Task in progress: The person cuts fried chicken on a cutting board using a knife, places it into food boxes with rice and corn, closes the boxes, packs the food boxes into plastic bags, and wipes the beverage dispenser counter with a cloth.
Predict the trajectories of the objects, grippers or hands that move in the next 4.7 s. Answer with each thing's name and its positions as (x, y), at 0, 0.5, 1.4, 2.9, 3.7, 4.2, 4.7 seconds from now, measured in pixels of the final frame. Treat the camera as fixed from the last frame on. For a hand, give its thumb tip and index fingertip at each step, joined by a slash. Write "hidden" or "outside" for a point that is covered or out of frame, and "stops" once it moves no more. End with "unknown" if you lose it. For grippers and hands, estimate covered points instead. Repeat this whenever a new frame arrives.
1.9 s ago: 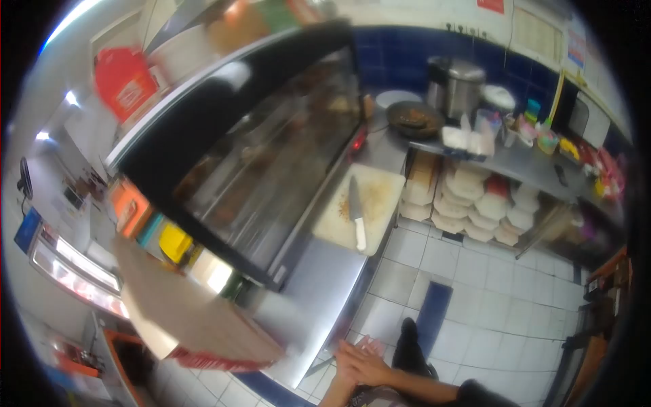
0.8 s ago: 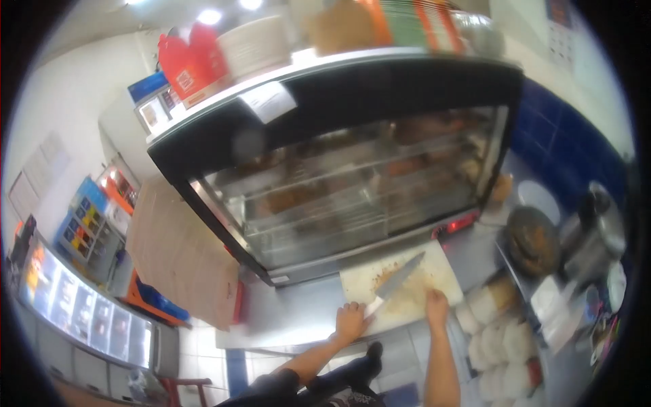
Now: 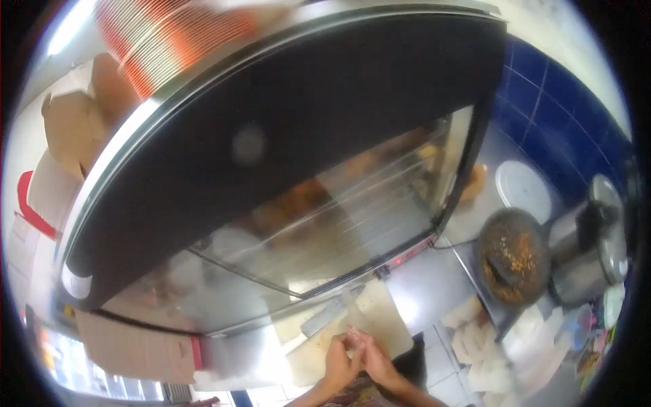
white-handled kitchen knife: (320, 321) (320, 321) (324, 316) (352, 354) (334, 349) (353, 342) (357, 332)
sliding glass door of food warmer: (346, 214) (346, 214) (358, 218) (259, 249) stops
left hand: (361, 346)/(351, 339) (424, 329)/(424, 324) (301, 350)/(292, 337) (328, 384)/(325, 379) (318, 383)/(312, 375) (327, 381)/(338, 359) (340, 360)/(349, 340)
right hand: (363, 338)/(351, 332) (421, 286)/(394, 299) (445, 206)/(457, 194) (356, 147)/(354, 133) (371, 346)/(377, 328) stops

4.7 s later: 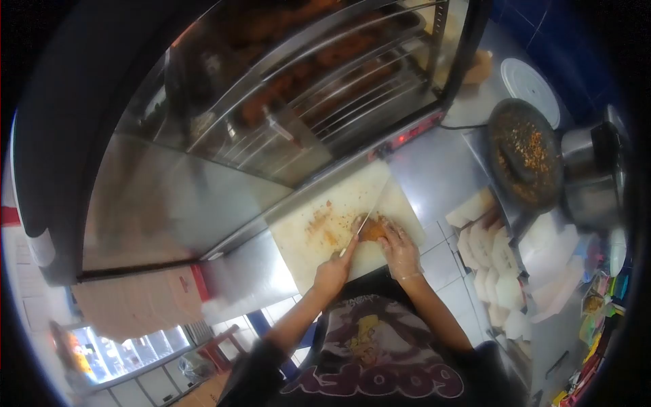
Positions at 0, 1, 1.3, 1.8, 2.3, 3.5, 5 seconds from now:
white-handled kitchen knife: (361, 226) (365, 236) (369, 225) (377, 222) (381, 231) (317, 253) (328, 254)
small fried chicken piece: (371, 229) (367, 229) (368, 228) (366, 227) (368, 228) (406, 232) hidden
left hand: (346, 261)/(353, 235) (347, 286)/(352, 255) (353, 274)/(358, 244) (363, 264)/(368, 235) (369, 275)/(373, 243) (303, 299)/(295, 274) (318, 297)/(314, 273)
right hand: (382, 240)/(386, 222) (384, 240)/(388, 226) (386, 237)/(389, 225) (386, 238)/(388, 227) (389, 238)/(396, 225) (412, 221)/(406, 220) (262, 14)/outside

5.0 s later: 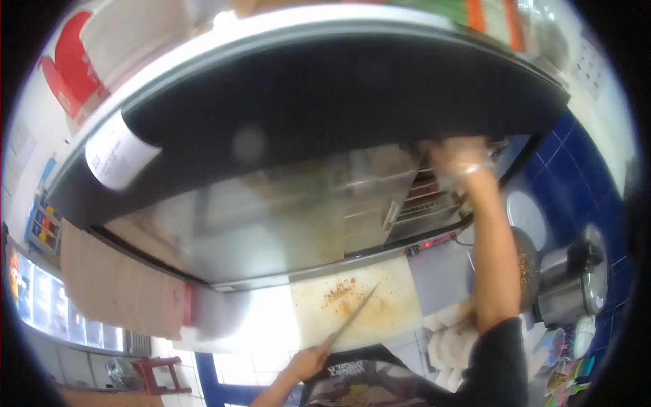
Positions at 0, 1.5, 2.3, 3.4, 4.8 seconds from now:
white-handled kitchen knife: (349, 319) (378, 301) (380, 305) (382, 308) (354, 325)
left hand: (329, 354)/(332, 333) (345, 328)/(369, 309) (351, 339)/(368, 313) (352, 346)/(369, 319) (346, 356)/(339, 333)
right hand: (428, 137)/(429, 114) (387, 318)/(396, 307) (386, 318)/(395, 309) (391, 321)/(397, 313) (365, 314)/(363, 295)

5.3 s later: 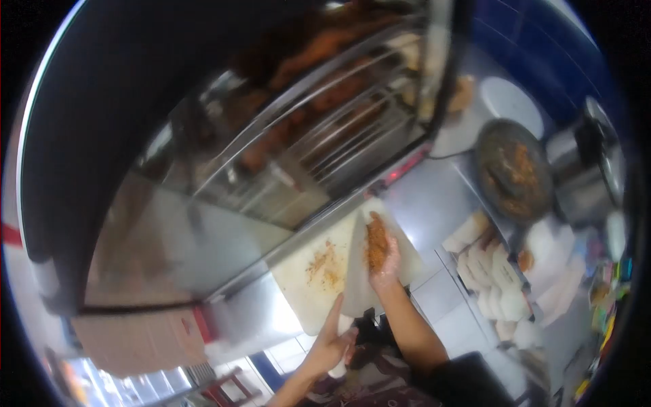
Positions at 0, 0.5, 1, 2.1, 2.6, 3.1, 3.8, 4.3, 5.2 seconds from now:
white-handled kitchen knife: (355, 277) (360, 272) (377, 263) (341, 281) (340, 269) (405, 312) hidden hidden hidden
small fried chicken piece: (526, 260) (526, 260) (526, 260) (526, 260) (526, 260) (526, 260) (549, 257) (579, 306) (589, 314)
large fried chicken piece: (376, 244) (555, 301) (537, 289) hidden (544, 285) (544, 285) (565, 307) (581, 336) (591, 333)
paper food box with rice: (535, 250) (535, 250) (535, 250) (535, 250) (535, 250) (535, 250) (559, 246) (580, 305) (590, 314)
paper food box with rice: (557, 280) (557, 280) (557, 280) (557, 280) (557, 280) (557, 280) (576, 299) (585, 334) (591, 330)
black smartphone: (575, 355) (575, 355) (575, 355) (575, 355) (575, 355) (575, 355) (575, 355) (575, 355) (590, 342)
left hand: (355, 333)/(339, 296) (346, 325)/(338, 295) (362, 318)/(351, 286) (330, 323)/(328, 304) (340, 311)/(329, 289) (509, 289)/(506, 277) (560, 283)/(563, 280) (589, 317)/(588, 314) (594, 322)/(592, 321)
right hand: (388, 231)/(374, 218) (583, 313)/(584, 283) (565, 289)/(556, 283) (419, 264)/(399, 263) (427, 292)/(429, 275) (535, 311)/(518, 304) (575, 323)/(570, 326) (592, 343)/(589, 345) unknown

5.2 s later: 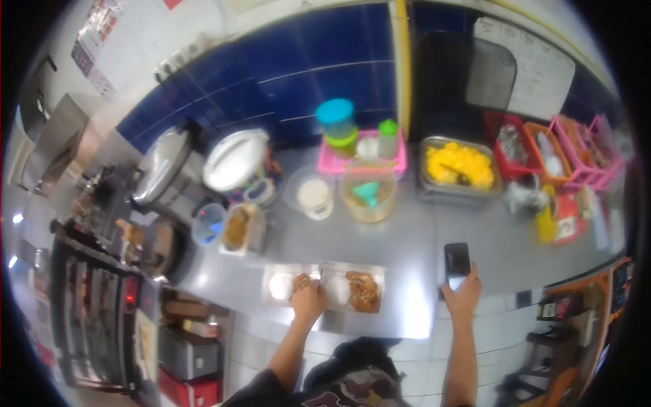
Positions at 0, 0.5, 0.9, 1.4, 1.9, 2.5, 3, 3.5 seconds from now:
black smartphone: (458, 267) (426, 298) (423, 294) stops
clear packet of green sauce: hidden hidden hidden hidden hidden (454, 152) (404, 291) (373, 305)
left hand: (319, 285)/(316, 286) (314, 285)/(311, 285) (358, 352)/(352, 348) (390, 358)/(382, 356) (378, 354)/(374, 356) (351, 338)/(355, 331) (386, 294)/(392, 301) (372, 302)/(374, 293)
right hand: (448, 288)/(474, 265) (413, 317)/(443, 309) (436, 395)/outside (439, 389)/(445, 395) (427, 154)/(435, 155) (445, 140)/(450, 141) (414, 286)/(421, 279) (391, 293)/(382, 288)

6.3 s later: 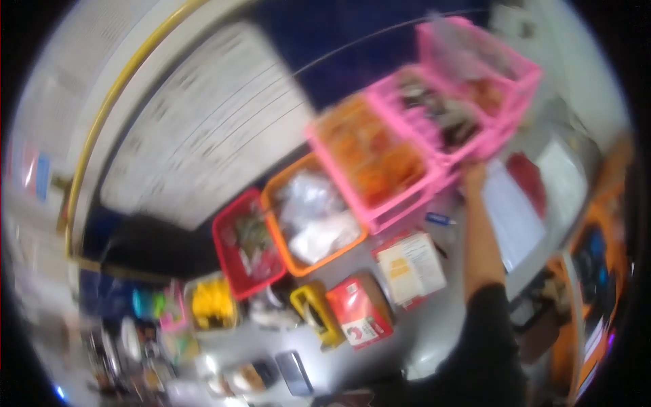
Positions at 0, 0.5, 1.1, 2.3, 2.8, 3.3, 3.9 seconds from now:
clear packet of orange sauce: hidden hidden (230, 406) (205, 380) stops
black serving spoon: (206, 322) (206, 322) (206, 322) (187, 320) (200, 327) (208, 325) (251, 380)
right hand: (464, 160)/(464, 160) (439, 283)/(439, 268) outside/(212, 403) (192, 323)/(191, 319) (202, 329)/(204, 326) (207, 326)/(212, 325) (256, 390)/(257, 390)

